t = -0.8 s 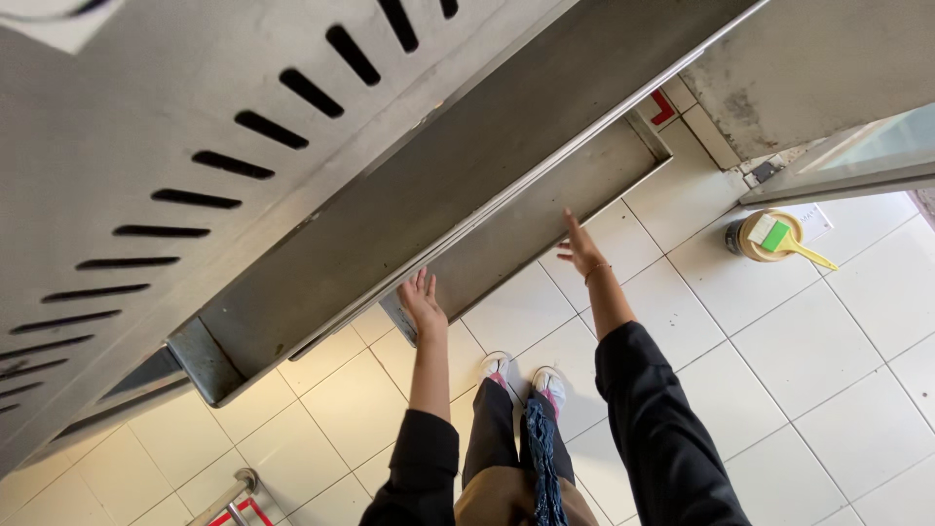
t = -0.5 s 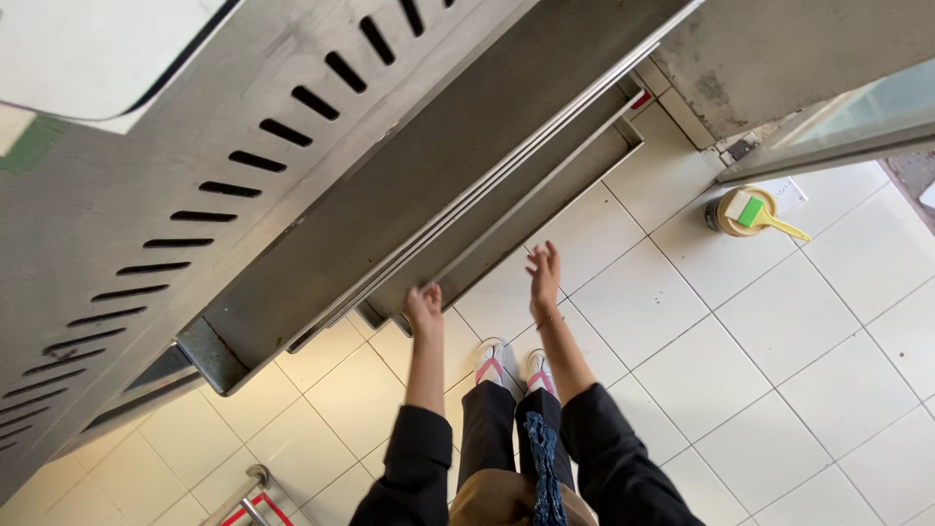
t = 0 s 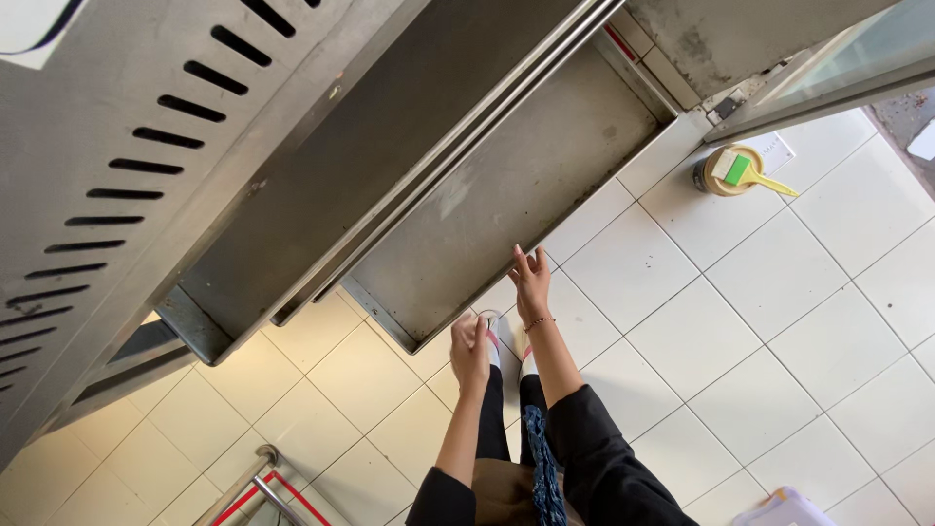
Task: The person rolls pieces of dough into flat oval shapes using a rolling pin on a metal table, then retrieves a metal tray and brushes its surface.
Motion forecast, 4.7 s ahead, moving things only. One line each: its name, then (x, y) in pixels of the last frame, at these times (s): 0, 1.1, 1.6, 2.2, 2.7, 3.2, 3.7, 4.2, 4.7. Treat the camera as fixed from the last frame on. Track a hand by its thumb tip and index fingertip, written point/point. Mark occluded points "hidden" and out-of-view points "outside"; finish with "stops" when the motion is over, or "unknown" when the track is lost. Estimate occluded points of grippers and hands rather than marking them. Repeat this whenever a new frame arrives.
metal baking tray with pale smears: (504, 197) (519, 184) (519, 184) (519, 184) (519, 184) (519, 184) (519, 184) (519, 184) (496, 180)
gray metal baking tray: (446, 172) (441, 166) (511, 202) (521, 204) (439, 163) stops
speckled metal baking tray: (467, 164) (467, 164) hidden hidden (464, 176) (513, 191) (519, 199) (462, 161) (445, 156)
left hand: (478, 321)/(474, 321) (397, 233)/(376, 243) (499, 337)/(477, 335) (466, 318)/(400, 278) (371, 239)/(368, 225) (454, 269)/(417, 233) (474, 276)/(424, 237) (409, 232)/(393, 212) (439, 266)/(417, 238)
right hand: (518, 252)/(536, 246) (483, 223)/(483, 203) (527, 294)/(540, 265) (527, 297)/(542, 272) (465, 168)/(486, 156) (529, 251)/(576, 221) (547, 272)/(592, 235) (479, 183)/(501, 161) (490, 215)/(524, 196)

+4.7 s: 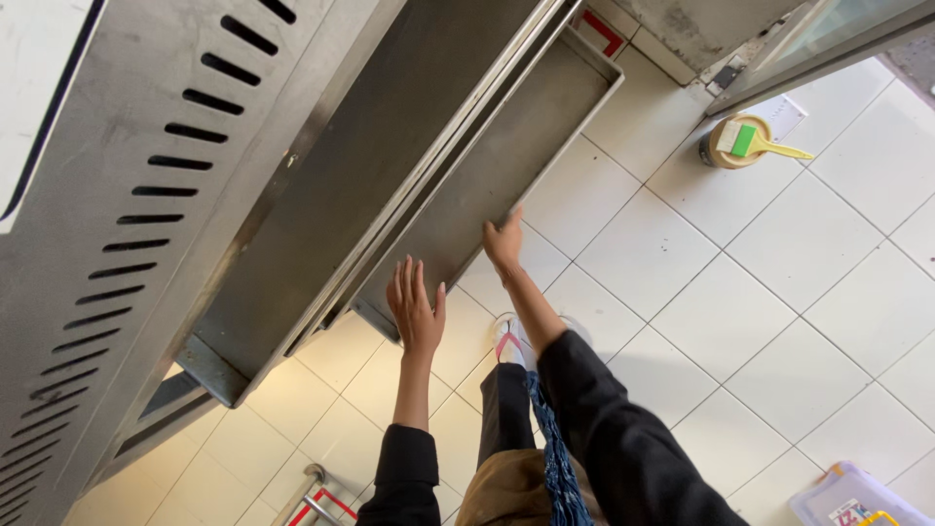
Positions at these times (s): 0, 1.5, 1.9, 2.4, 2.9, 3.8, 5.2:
metal baking tray with pale smears: (489, 190) hidden hidden hidden hidden (499, 197) (552, 260)
speckled metal baking tray: (438, 172) (514, 197) (518, 209) (522, 210) (493, 198) (457, 187) (457, 187)
left hand: (440, 282)/(415, 258) (433, 285)/(388, 262) (483, 321)/(443, 282) (476, 223)/(437, 193) (487, 288)/(456, 254) (428, 308)/(390, 284) (446, 446)/(445, 434)
right hand: (489, 224)/(521, 201) (528, 262)/(536, 243) (544, 281)/(550, 261) (545, 282)/(552, 262) (516, 221)/(511, 228) (490, 271)/(507, 264) (588, 314)/(591, 301)

